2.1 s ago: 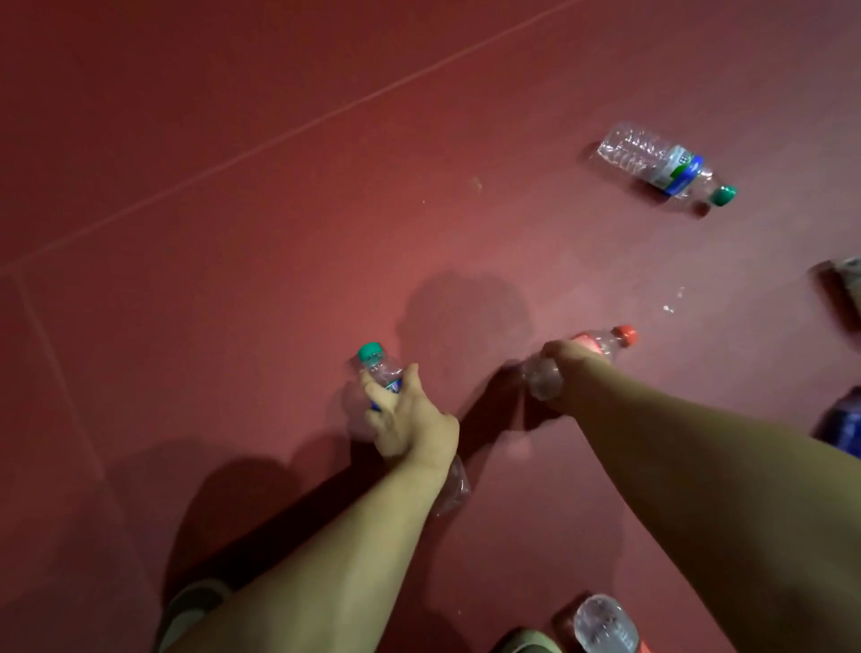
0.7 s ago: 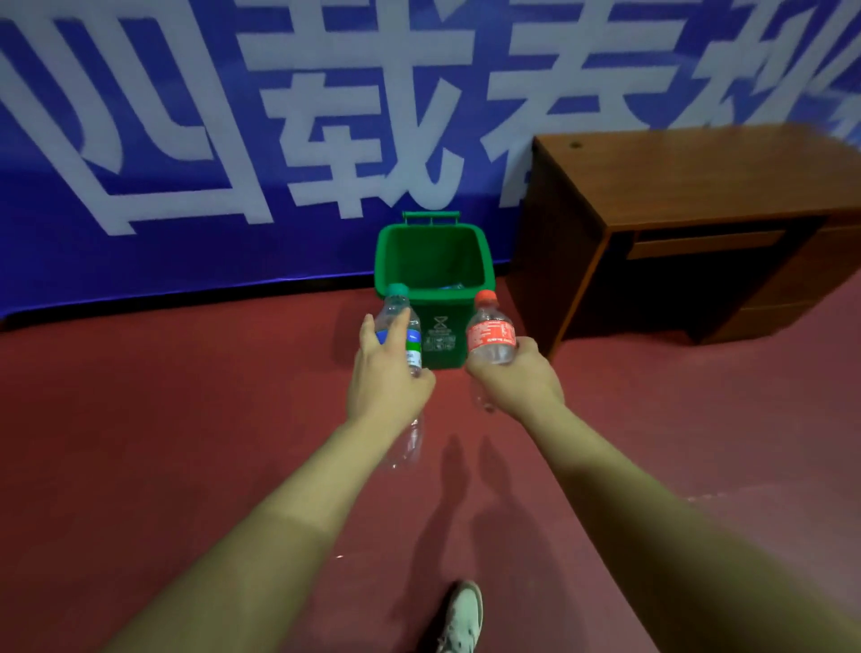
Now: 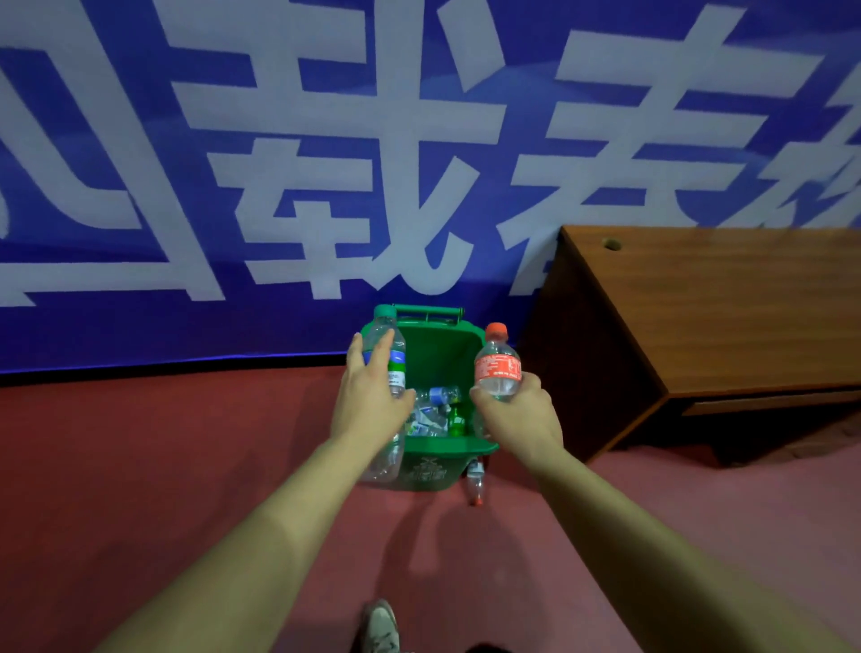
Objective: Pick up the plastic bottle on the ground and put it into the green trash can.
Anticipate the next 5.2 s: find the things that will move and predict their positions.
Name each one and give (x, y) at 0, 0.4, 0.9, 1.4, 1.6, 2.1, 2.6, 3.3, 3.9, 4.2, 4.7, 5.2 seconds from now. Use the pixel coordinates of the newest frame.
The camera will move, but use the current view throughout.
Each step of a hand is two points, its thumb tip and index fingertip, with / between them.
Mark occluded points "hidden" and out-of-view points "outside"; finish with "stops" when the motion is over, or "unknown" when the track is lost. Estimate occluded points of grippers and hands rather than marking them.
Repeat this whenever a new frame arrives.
clear green-capped water bottle: (385, 394) (408, 337) (403, 339) hidden hidden hidden hidden hidden hidden hidden hidden hidden
small cola bottle with red label: (498, 380) (480, 310) (434, 318) hidden hidden hidden hidden hidden hidden hidden hidden hidden
left hand: (410, 390)/(387, 326) (422, 323)/(405, 284) (401, 294)/(380, 271) (397, 280)/(385, 257) (405, 297)/(396, 270) (453, 462)/(446, 411) outside unknown
right hand: (472, 385)/(508, 385) (461, 309)/(485, 316) (452, 277)/(484, 292) (446, 286)/(472, 302) (464, 313)/(489, 326) (544, 493)/(576, 492) unknown

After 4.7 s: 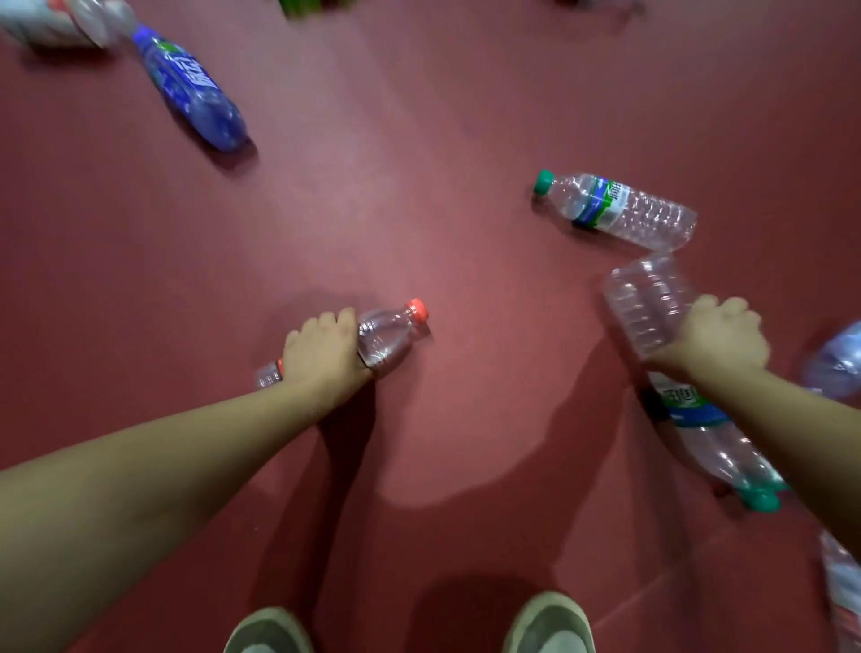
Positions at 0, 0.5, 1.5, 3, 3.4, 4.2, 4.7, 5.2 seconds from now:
large water bottle with green cap and handle: (689, 381) (473, 345) hidden hidden hidden hidden hidden hidden
right hand: (633, 362)/(710, 316) (491, 403)/(443, 375) unknown

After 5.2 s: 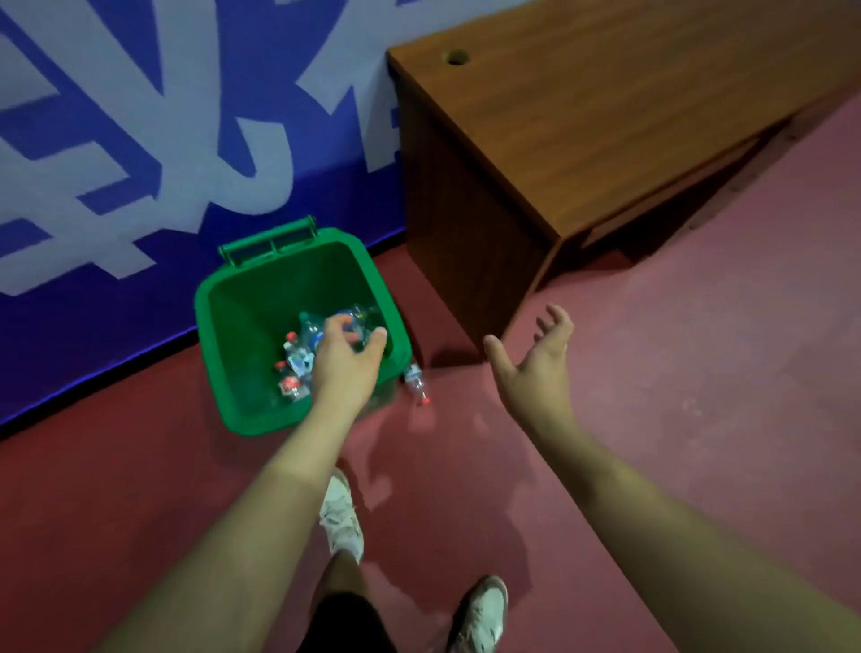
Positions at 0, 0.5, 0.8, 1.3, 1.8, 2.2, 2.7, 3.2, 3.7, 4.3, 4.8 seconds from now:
red-capped water bottle with red and white label: (416, 382) (416, 382) (416, 382) (433, 383) (578, 416) (822, 551) (807, 612) (724, 566) (758, 556) outside (343, 600)
small green-capped water bottle: (757, 628) (757, 628) (757, 628) (757, 628) (757, 628) (757, 628) (757, 628) (751, 636) (733, 530) (654, 567) (436, 387)
left hand: (380, 330)/(355, 322) (455, 396)/(457, 377) unknown
right hand: (487, 339)/(546, 307) (531, 388)/(571, 363) (493, 399)/(513, 379) (491, 400)/(507, 385) (647, 429)/(683, 419) outside (830, 643)/outside (731, 595)/(724, 600) (741, 566)/(766, 541) outside/(725, 604) (445, 508)/(485, 402)

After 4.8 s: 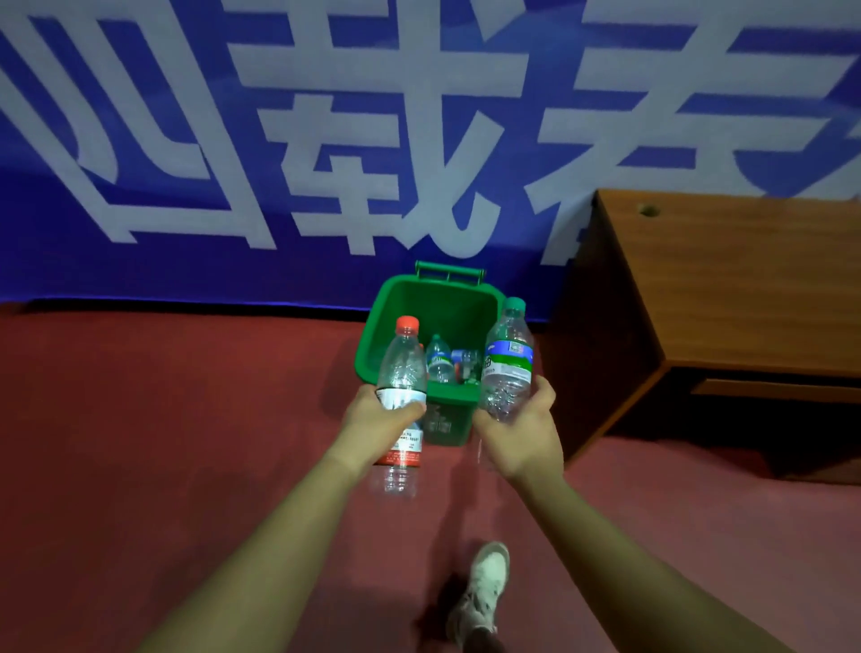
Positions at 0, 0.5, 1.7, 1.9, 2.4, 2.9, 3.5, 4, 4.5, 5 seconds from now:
red-capped water bottle with red and white label: (401, 405) (393, 251) (400, 277) hidden hidden hidden hidden hidden hidden hidden
small green-capped water bottle: (506, 377) (463, 281) (410, 347) (410, 347) hidden hidden hidden hidden hidden hidden
left hand: (425, 407)/(402, 401) (409, 269)/(389, 272) (403, 259)/(384, 253) (418, 248)/(397, 236) (541, 392)/(517, 358) outside outside outside outside outside
right hand: (475, 409)/(532, 379) (441, 270)/(467, 258) (431, 268)/(458, 261) (437, 258)/(470, 249) (572, 401)/(627, 390) outside unknown

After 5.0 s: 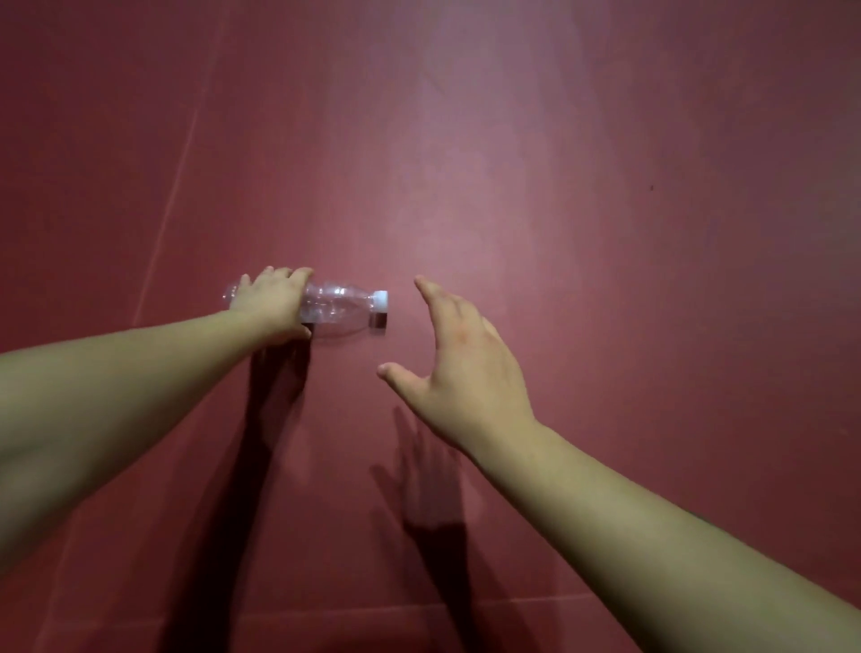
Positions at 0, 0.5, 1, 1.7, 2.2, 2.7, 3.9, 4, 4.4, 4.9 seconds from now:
clear white-capped bottle: (307, 303) (483, 360) (635, 496) hidden hidden hidden hidden hidden hidden hidden
green soda bottle with yellow cap: (718, 561) (718, 561) (702, 554) hidden hidden hidden hidden hidden hidden hidden
left hand: (309, 339)/(305, 271) (513, 384)/(474, 351) (671, 524)/(620, 483) unknown
right hand: (382, 363)/(422, 271) (515, 382)/(582, 303) (673, 580)/(723, 494) unknown

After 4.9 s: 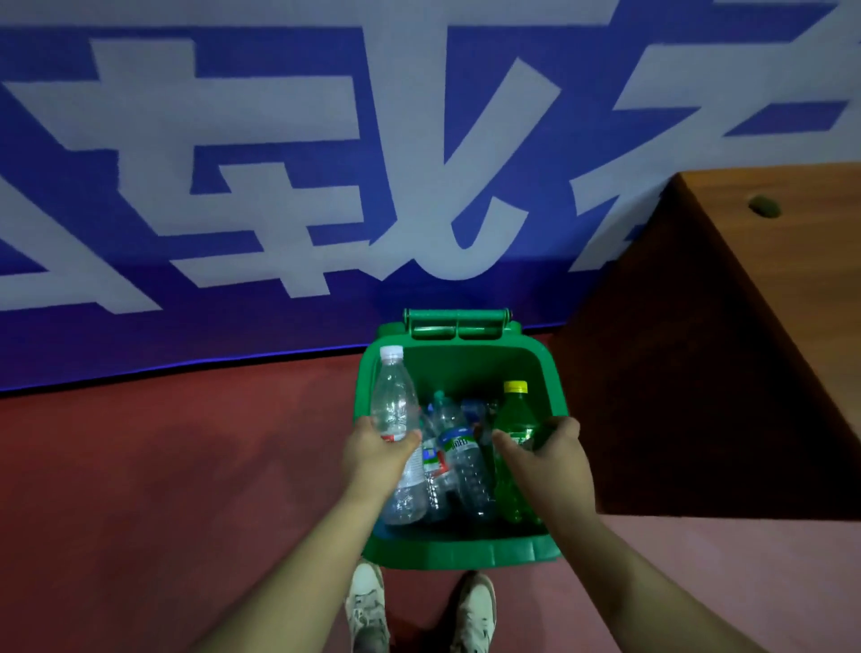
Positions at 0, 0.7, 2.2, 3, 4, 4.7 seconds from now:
clear white-capped bottle: (398, 435) (410, 405) hidden hidden hidden hidden
green soda bottle with yellow cap: (517, 452) (430, 435) hidden hidden hidden hidden
right hand: (495, 433)/(543, 428) (451, 435)/(486, 430) unknown

